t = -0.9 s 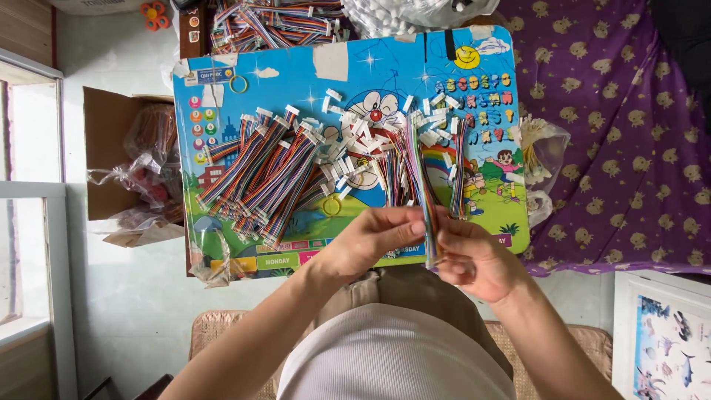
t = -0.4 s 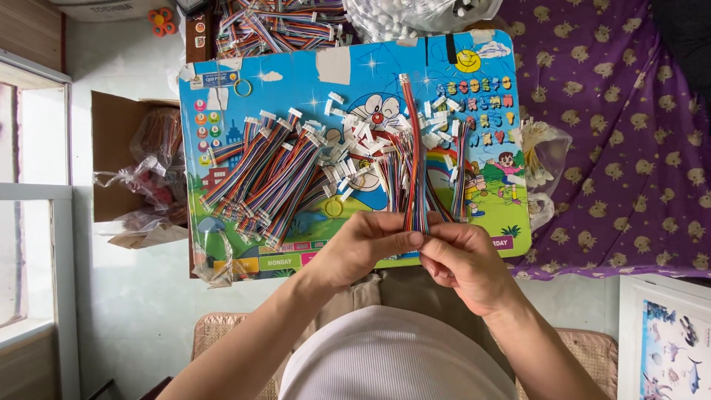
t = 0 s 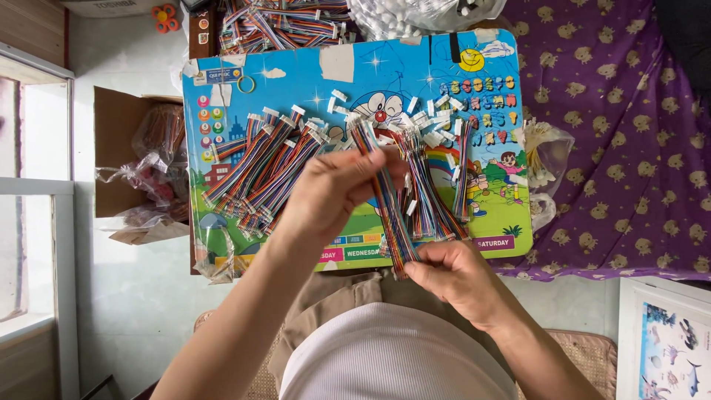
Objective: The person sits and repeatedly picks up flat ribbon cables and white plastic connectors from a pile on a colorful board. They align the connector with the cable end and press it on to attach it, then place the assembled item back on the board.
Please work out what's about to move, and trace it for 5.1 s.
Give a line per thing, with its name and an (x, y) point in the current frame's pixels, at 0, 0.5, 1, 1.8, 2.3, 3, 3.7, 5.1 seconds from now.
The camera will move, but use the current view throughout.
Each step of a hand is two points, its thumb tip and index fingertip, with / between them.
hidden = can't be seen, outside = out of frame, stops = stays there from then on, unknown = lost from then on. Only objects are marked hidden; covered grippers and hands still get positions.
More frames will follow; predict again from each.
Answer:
multicolored flat ribbon cable: (381, 194) (395, 250) (398, 261) (426, 194) (421, 195) (378, 247) (362, 264) (340, 265)
handful of white plastic connectors: hidden hidden hidden hidden hidden (436, 235) (428, 250) (449, 251)
left hand: (385, 152)/(395, 159) (437, 219)/(423, 244) (438, 231)/(426, 251) (436, 205)/(438, 206) (435, 200)/(441, 211) (415, 229)/(417, 242) (399, 256)/(402, 263) (394, 263)/(396, 266)
right hand: (409, 269)/(417, 283) (428, 190)/(415, 194) (428, 193)/(417, 197) (434, 164)/(433, 176) (434, 176)/(424, 189) (420, 193)/(417, 198) (411, 226)/(396, 212) (415, 249)/(403, 237)

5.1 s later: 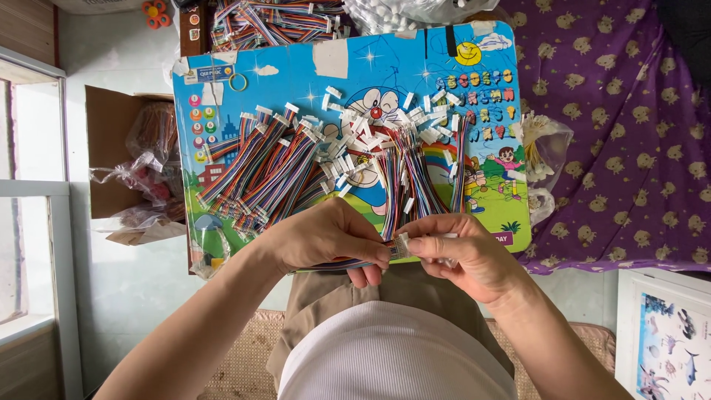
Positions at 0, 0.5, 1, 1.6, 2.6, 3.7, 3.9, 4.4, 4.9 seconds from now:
multicolored flat ribbon cable: (336, 264) (338, 262) (338, 262) (346, 265) (344, 253) (295, 234) (292, 233) (299, 209) (303, 215)
white plastic connector: (403, 243) (404, 244) (401, 245) (399, 233) (402, 237) (401, 220) stops
handful of white plastic connectors: (447, 249) (446, 246) (442, 242) (440, 235) (445, 235) (439, 228) (438, 226) hidden hidden
left hand: (390, 262)/(393, 264) (391, 258)/(393, 262) (390, 260)/(391, 262) (396, 247)/(399, 256) (385, 229)/(388, 247) (388, 224)/(374, 240) (384, 224)/(374, 240) (389, 223)/(382, 222) (390, 217)/(389, 220)
right hand: (411, 246)/(399, 235) (409, 246)/(399, 233) (404, 249)/(397, 237) (401, 238)/(398, 229) (405, 240)/(400, 233) (400, 228)/(397, 218) (400, 223)/(397, 214) (409, 218)/(402, 212) (407, 219)/(400, 214)

